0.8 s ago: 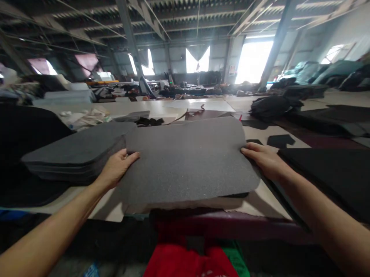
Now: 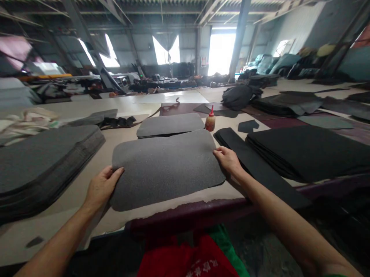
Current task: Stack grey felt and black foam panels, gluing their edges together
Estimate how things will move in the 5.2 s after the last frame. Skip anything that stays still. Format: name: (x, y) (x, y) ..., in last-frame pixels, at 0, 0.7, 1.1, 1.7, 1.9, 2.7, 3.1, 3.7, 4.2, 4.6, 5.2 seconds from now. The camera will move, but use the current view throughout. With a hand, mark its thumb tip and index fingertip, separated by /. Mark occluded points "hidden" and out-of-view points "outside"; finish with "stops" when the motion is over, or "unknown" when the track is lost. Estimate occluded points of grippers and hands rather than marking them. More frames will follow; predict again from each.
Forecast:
grey felt panel: (168, 168) (172, 169) (173, 170) (172, 173) (176, 172) (178, 170) (179, 172) (174, 171) stops
left hand: (124, 169)/(122, 172) (130, 168)/(126, 170) (132, 169)/(127, 171) (130, 168)/(127, 171) (129, 168)/(129, 170) (126, 161)/(126, 164) (128, 166)/(128, 169) (131, 168)/(130, 170) stops
right hand: (214, 151)/(214, 153) (214, 154)/(214, 156) (215, 155)/(215, 156) (213, 157)/(217, 157) (213, 158)/(217, 158) (216, 158)/(220, 158) (216, 158)/(220, 158) (219, 150)/(222, 150) (207, 145)/(211, 147) stops

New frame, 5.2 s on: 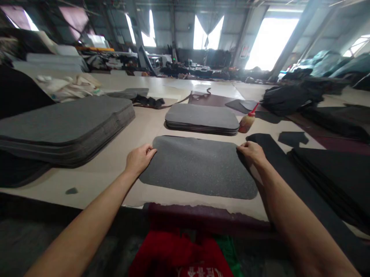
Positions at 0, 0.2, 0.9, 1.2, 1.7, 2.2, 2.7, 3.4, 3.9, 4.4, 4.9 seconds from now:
grey felt panel: (197, 165) (194, 164) (196, 164) (196, 165) (196, 164) (195, 164) (201, 167) (202, 169) (205, 169) (194, 167) (189, 168)
left hand: (155, 150)/(152, 151) (155, 150)/(152, 151) (155, 150)/(152, 151) (155, 150)/(151, 152) (154, 148)/(151, 150) (154, 148)/(151, 150) (154, 149)/(152, 152) (146, 149)/(144, 143) (191, 154)/(189, 156) stops
right hand: (238, 149)/(239, 151) (238, 149)/(239, 151) (239, 149)/(239, 150) (239, 148)/(240, 149) (240, 147)/(241, 148) (240, 146)/(241, 147) (237, 148)/(240, 150) (238, 147)/(238, 150) (240, 145)/(240, 145) (190, 134)/(188, 135) (159, 135)/(152, 140)

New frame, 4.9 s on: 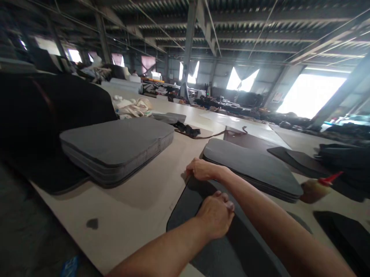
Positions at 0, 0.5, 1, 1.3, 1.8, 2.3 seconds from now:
grey felt panel: (228, 235) (243, 241) stops
left hand: (233, 215)/(230, 213) (233, 213)/(229, 206) (238, 217)/(236, 207) (244, 224)/(237, 203) (222, 197)/(201, 178) (242, 211)/(229, 188)
right hand: (199, 174)/(189, 177) (222, 170)/(216, 161) (259, 219)/(254, 211) (253, 220)/(252, 206) (254, 219)/(260, 207) (286, 235)/(278, 221)

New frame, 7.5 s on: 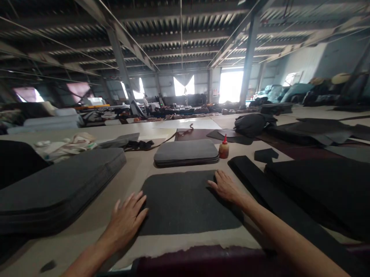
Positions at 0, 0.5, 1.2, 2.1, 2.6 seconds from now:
black foam panel: hidden hidden hidden (177, 214) (171, 138)
grey felt panel: (186, 200) (186, 200) (186, 200) (177, 203) (169, 112)
left hand: (143, 210)/(147, 199) (196, 183)/(193, 174) (142, 232)/(146, 207) (96, 226)/(119, 214) (127, 115)/(126, 119)
right hand: (209, 182)/(215, 174) (209, 185)/(215, 175) (217, 211)/(215, 193) (249, 203)/(233, 195) (208, 119)/(208, 123)

